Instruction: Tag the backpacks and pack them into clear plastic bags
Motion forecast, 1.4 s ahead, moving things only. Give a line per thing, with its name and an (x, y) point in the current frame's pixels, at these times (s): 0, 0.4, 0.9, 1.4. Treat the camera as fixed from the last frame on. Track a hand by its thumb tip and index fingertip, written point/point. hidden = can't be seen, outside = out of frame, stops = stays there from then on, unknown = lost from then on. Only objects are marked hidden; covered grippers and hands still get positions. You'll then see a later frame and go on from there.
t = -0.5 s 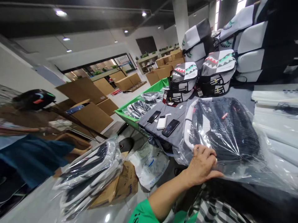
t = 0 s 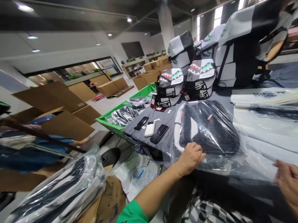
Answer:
left hand: (205, 156)/(201, 157) (214, 178)/(204, 160) (213, 171)/(207, 163) (207, 155)/(202, 159)

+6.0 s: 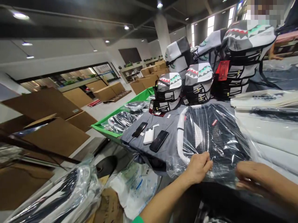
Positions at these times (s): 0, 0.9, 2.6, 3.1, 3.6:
left hand: (211, 162)/(208, 166) (209, 163)/(206, 166) (189, 158)/(183, 164) stops
right hand: (238, 179)/(245, 183) (233, 166)/(227, 158) outside outside (211, 170)/(220, 172)

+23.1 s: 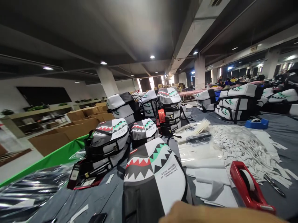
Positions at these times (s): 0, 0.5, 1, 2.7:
black and white shark-print backpack: (154, 180) (161, 188) (170, 197) (168, 182)

